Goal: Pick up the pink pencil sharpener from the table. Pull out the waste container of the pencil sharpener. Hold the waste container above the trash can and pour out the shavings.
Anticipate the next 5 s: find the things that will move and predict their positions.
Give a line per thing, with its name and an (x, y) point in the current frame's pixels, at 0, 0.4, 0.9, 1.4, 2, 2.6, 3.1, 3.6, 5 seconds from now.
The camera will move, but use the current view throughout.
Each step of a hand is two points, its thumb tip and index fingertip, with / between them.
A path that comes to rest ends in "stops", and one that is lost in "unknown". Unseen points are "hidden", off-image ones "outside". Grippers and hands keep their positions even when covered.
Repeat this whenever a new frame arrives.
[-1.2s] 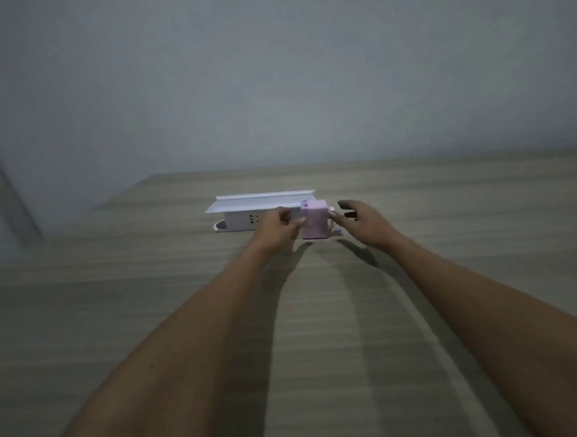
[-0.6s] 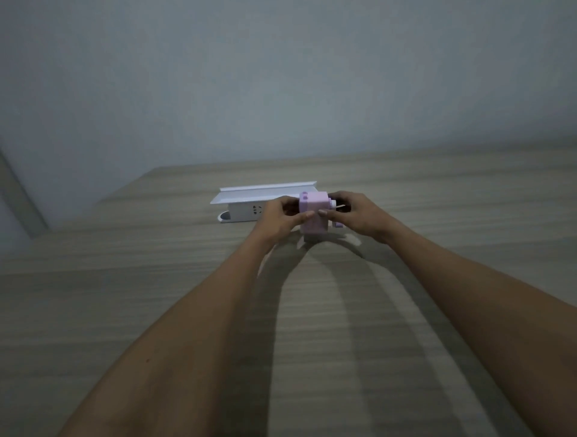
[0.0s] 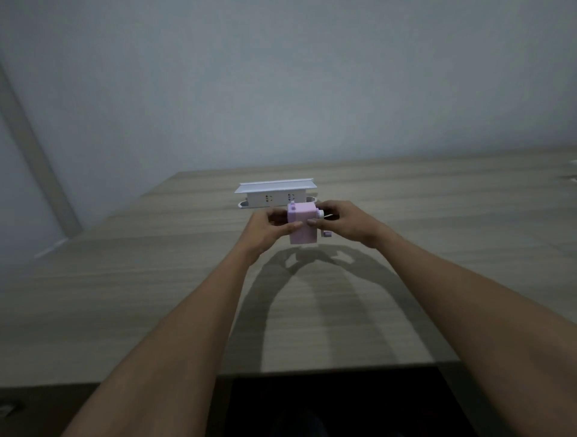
pink pencil sharpener: (303, 223) (306, 247) stops
small pink waste container: hidden hidden hidden (264, 257) (293, 198) (460, 190) outside outside outside
left hand: (299, 227)/(293, 214) (302, 252)/(293, 238) (298, 269)/(292, 245) (259, 266)/(251, 244) (286, 214)/(277, 191) (449, 207)/(432, 181) outside outside outside
right hand: (312, 223)/(308, 212) (314, 247)/(314, 235) (316, 259)/(314, 245) (317, 262)/(314, 249) (312, 210)/(315, 188) (489, 209)/(479, 184) outside outside outside

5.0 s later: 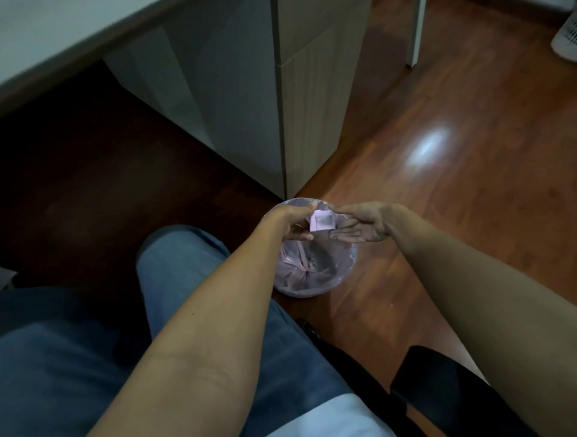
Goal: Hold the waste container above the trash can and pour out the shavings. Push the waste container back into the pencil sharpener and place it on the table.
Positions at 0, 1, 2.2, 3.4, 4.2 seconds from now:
small pink waste container: (323, 220) (303, 158) hidden outside outside
left hand: (317, 202)/(312, 221) (299, 177)/(292, 154) unknown
right hand: (326, 209)/(331, 232) (315, 181)/(315, 160) unknown

